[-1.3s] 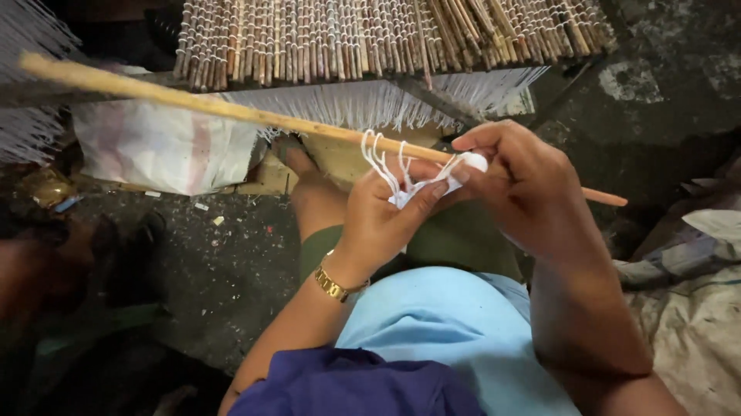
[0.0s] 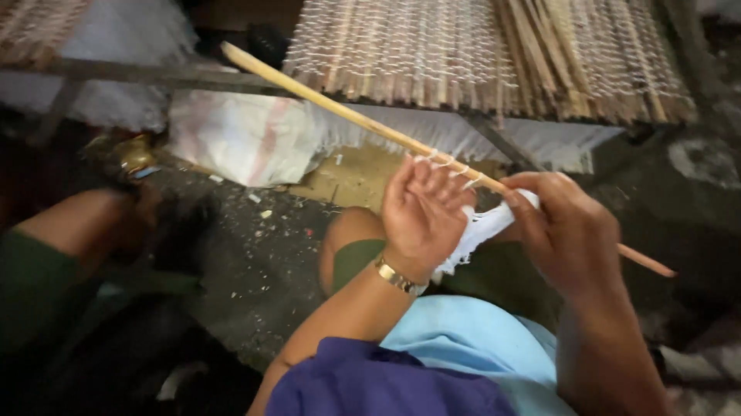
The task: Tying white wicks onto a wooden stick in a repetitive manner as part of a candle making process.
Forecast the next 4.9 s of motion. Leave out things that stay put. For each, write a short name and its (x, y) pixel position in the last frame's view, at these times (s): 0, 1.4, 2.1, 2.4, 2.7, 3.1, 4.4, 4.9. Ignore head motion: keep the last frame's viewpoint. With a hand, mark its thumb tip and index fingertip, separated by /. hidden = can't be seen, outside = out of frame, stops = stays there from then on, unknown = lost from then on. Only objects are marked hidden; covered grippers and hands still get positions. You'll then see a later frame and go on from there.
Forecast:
wooden stick: (434, 155) (514, 138) (421, 154) (417, 154) (423, 154) (403, 152) (413, 164) (411, 155)
bundle of white wicks: (486, 225) (564, 215) (503, 233) (516, 233) (503, 239) (514, 233) (518, 236) (498, 239)
left hand: (409, 157)/(417, 182) (485, 189)/(497, 182) (500, 211)/(511, 210) (507, 221)/(515, 213) (460, 189)/(472, 187) (502, 213)/(505, 213) (456, 198)/(454, 195) (421, 168)/(424, 193)
right hand: (518, 195)/(513, 188) (603, 175)/(603, 160) (550, 211)/(544, 200) (527, 213)/(536, 212) (537, 211)/(542, 213) (545, 216)/(536, 208) (537, 216)/(533, 205) (529, 211)/(525, 199)

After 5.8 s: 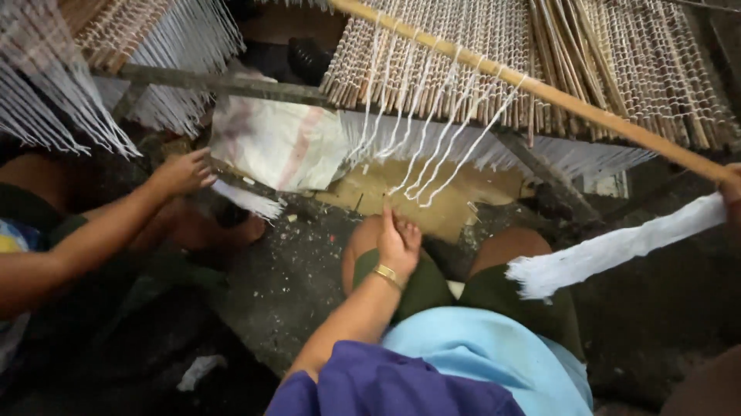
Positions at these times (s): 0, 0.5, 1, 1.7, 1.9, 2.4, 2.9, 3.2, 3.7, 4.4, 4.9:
wooden stick: (591, 112) (481, 182) (434, 168) (413, 148) (407, 142) (397, 145) (401, 149) (404, 146) (408, 140) (404, 147) (449, 155)
bundle of white wicks: (619, 246) (560, 254) (565, 252) (555, 255) (559, 255) (560, 254) (559, 261) (553, 256) (561, 251) (549, 247) (565, 243)
left hand: (397, 211)/(403, 222) (544, 210)/(565, 210) (544, 230)/(552, 231) (523, 218)/(529, 225) (551, 242)/(551, 234) (559, 238)/(556, 240) (558, 248)/(556, 243) (507, 211)/(515, 217) (524, 222)/(523, 219) (466, 187)/(470, 211) (412, 160)/(418, 177)
right hand: (709, 192)/(700, 186) (615, 247)/(610, 231) (604, 235)/(601, 224) (575, 229)/(590, 236) (584, 225)/(588, 232) (578, 233)/(587, 235) (585, 226)/(586, 233) (584, 223)/(596, 231) (594, 228)/(600, 229) (578, 227)/(565, 213) (609, 223)/(616, 212)

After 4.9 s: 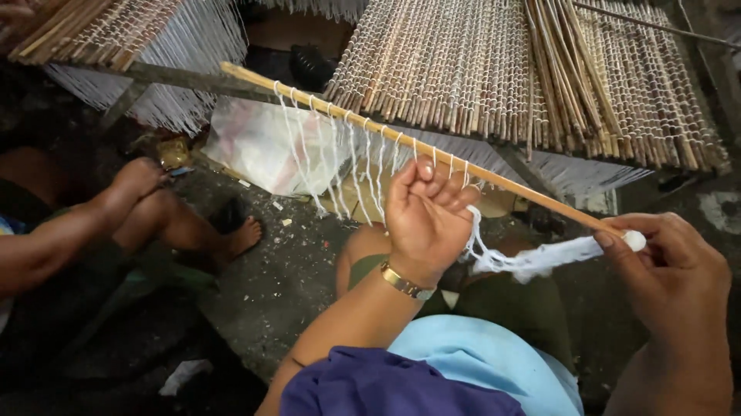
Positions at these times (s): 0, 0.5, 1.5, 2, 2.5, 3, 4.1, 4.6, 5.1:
wooden stick: (452, 161) (433, 155) (390, 140) (388, 130) (371, 140) (372, 132) (388, 103) (376, 134) (382, 114)
bundle of white wicks: (562, 252) (560, 251) (558, 249) (545, 257) (529, 265) (546, 256) (544, 253) (532, 261) (551, 250)
left hand: (417, 163)/(422, 181) (394, 215)/(402, 224) (543, 243)/(544, 244) (532, 236)/(531, 227) (505, 218)/(513, 218) (549, 249)/(550, 242) (527, 238)/(515, 206) (524, 220)/(527, 230) (543, 249)/(519, 220)

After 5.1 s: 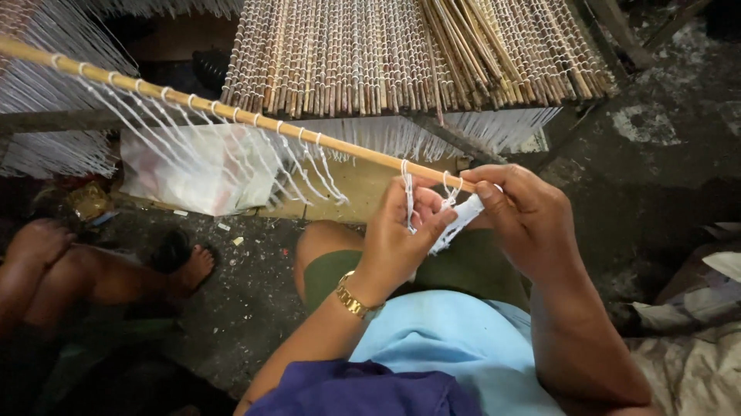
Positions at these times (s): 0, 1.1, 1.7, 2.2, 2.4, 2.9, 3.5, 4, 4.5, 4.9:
wooden stick: (255, 119) (297, 141) (297, 149) (296, 151) (297, 150) (289, 139) (280, 133) (248, 133) (231, 132) (250, 134)
bundle of white wicks: (462, 215) (450, 228) (458, 227) (460, 226) (462, 226) (458, 223) (457, 222) (468, 223) (446, 224) (436, 222)
left hand: (458, 215)/(432, 191) (425, 203)/(426, 193) (407, 210)/(411, 197) (392, 201)/(395, 194) (402, 205)/(407, 196) (385, 192)/(394, 185) (405, 200)/(398, 193) (392, 187)/(411, 192) (382, 184)/(394, 211) (347, 169)/(364, 183)
right hand: (484, 178)/(467, 180) (477, 196)/(462, 183) (474, 199)/(463, 186) (475, 200)/(464, 186) (475, 199)/(463, 185) (481, 194)/(472, 181) (484, 193)/(475, 179) (478, 194)/(464, 184) (456, 194)/(440, 191) (446, 193)/(437, 185)

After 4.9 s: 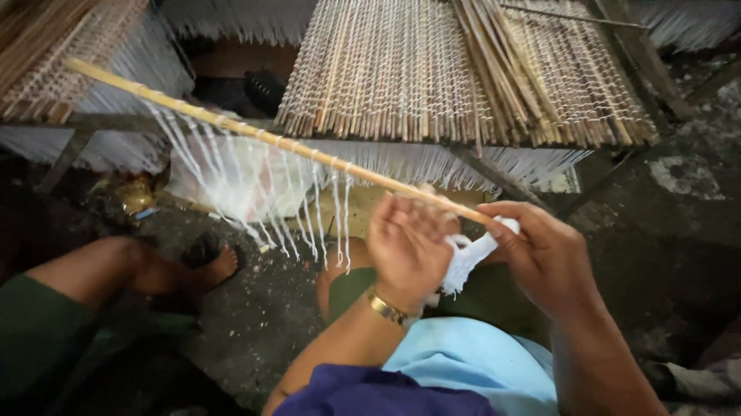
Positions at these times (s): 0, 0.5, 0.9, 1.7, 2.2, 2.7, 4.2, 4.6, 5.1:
wooden stick: (313, 154) (361, 157) (379, 111) (349, 171) (313, 153) (299, 143) (308, 141) (302, 152) (298, 144)
bundle of white wicks: (475, 252) (481, 244) (572, 227) (526, 259) (492, 245) (482, 240) (498, 243) (499, 243) (493, 248)
left hand: (392, 193)/(408, 208) (379, 190)/(388, 213) (364, 251)/(374, 261) (453, 228)/(467, 230) (436, 218)/(448, 210) (455, 212)/(464, 218) (485, 248)/(485, 230) (478, 242)/(469, 239) (472, 234)/(484, 232)
right hand: (486, 225)/(478, 216) (511, 214)/(512, 205) (550, 188)/(553, 179) (514, 224)/(500, 215) (498, 225)/(502, 217) (498, 215)/(497, 212) (526, 210)/(503, 205) stops

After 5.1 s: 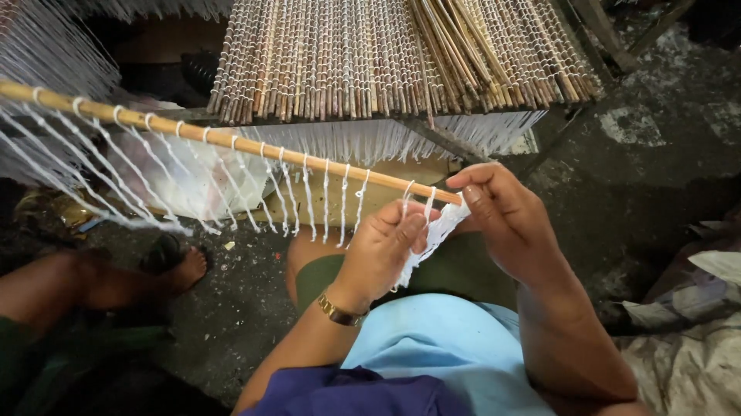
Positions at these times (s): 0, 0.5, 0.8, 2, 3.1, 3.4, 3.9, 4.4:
wooden stick: (214, 136) (221, 129) (214, 143) (186, 177) (161, 179) (152, 187) (170, 164) (155, 157)
bundle of white wicks: (438, 231) (430, 232) (442, 222) (435, 224) (454, 283) stops
left hand: (421, 214)/(434, 210) (420, 220)/(420, 218) (448, 234)/(431, 222) (357, 198)/(375, 191) (331, 191)/(351, 185) (391, 203)/(402, 201) (365, 197)/(363, 195) (331, 195)/(346, 211)
right hand: (472, 188)/(450, 182) (471, 186)/(449, 182) (464, 189)/(444, 187) (487, 215)/(480, 205) (454, 198)/(441, 186) (401, 206)/(394, 187) (416, 196)/(417, 185) (417, 195)/(395, 182)

